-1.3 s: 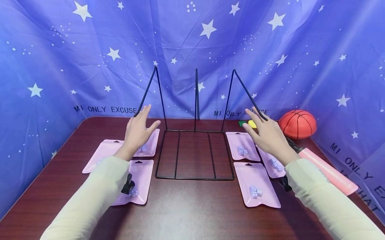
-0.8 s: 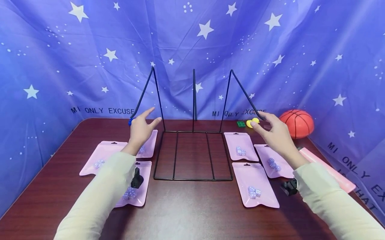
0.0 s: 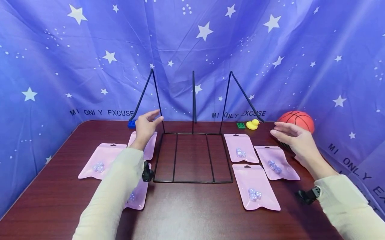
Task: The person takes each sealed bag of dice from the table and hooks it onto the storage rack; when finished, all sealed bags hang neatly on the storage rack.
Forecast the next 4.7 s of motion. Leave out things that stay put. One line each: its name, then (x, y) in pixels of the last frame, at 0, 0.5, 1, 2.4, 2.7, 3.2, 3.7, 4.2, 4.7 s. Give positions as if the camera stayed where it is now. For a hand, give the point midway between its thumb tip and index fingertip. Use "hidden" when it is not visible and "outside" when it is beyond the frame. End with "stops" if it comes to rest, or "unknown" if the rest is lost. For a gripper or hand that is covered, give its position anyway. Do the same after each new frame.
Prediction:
pink sealed bag of dice: (276, 163) (276, 163) (276, 163) (277, 162) (278, 162) (281, 159) (286, 152) (278, 144) (271, 155)
right hand: (277, 129) (283, 140) (280, 150) (289, 159) (290, 159) (290, 157) (295, 151) (289, 147) (284, 157)

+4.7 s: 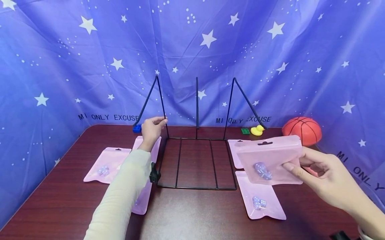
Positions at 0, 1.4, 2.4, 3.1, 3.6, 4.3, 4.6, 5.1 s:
pink sealed bag of dice: (270, 161) (251, 132) (240, 108) (236, 102) stops
right hand: (288, 164) (267, 135) (251, 108) (247, 102) (246, 100) (247, 99) (247, 98) (248, 96)

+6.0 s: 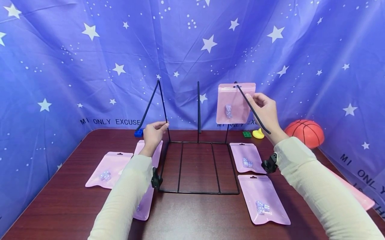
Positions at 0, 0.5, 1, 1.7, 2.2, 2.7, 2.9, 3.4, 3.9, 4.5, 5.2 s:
right hand: (250, 96) (250, 97) (250, 98) (251, 98) (264, 103) (281, 133) (282, 147) (273, 175) (271, 182) (269, 183) (271, 187)

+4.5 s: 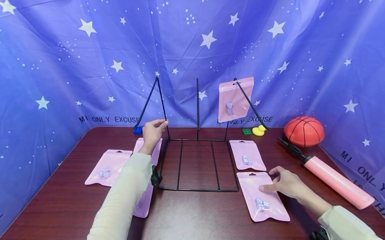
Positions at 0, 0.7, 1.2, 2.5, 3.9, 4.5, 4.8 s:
pink sealed bag of dice: (262, 197) (263, 196) (263, 196) (265, 197) (270, 169) (269, 148) (265, 146)
right hand: (269, 181) (271, 185) (273, 186) (272, 184) (291, 159) (292, 140) (288, 138)

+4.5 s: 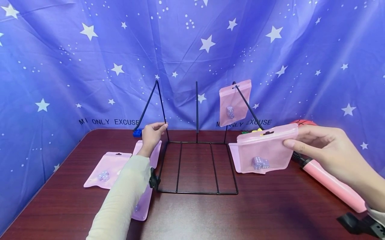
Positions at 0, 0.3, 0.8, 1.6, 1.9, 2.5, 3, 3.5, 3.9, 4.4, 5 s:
pink sealed bag of dice: (266, 150) (263, 148) (257, 140) (249, 128) (245, 123) (240, 113) (237, 108) (234, 106) stops
right hand: (290, 142) (286, 140) (276, 131) (265, 117) (261, 111) (254, 100) (250, 96) (249, 95) (249, 95) (251, 95) (263, 101)

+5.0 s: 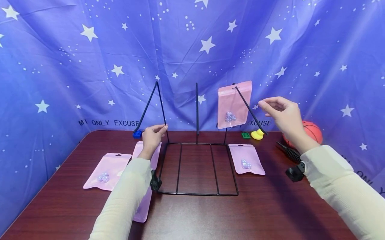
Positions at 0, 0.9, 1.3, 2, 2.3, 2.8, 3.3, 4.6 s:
pink sealed bag of dice: (246, 159) (246, 159) (246, 159) (246, 159) (246, 159) (247, 159) (248, 159) (252, 154)
right hand: (263, 102) (262, 139) (258, 150) (257, 153) (256, 153) (257, 155) (259, 153) (264, 147)

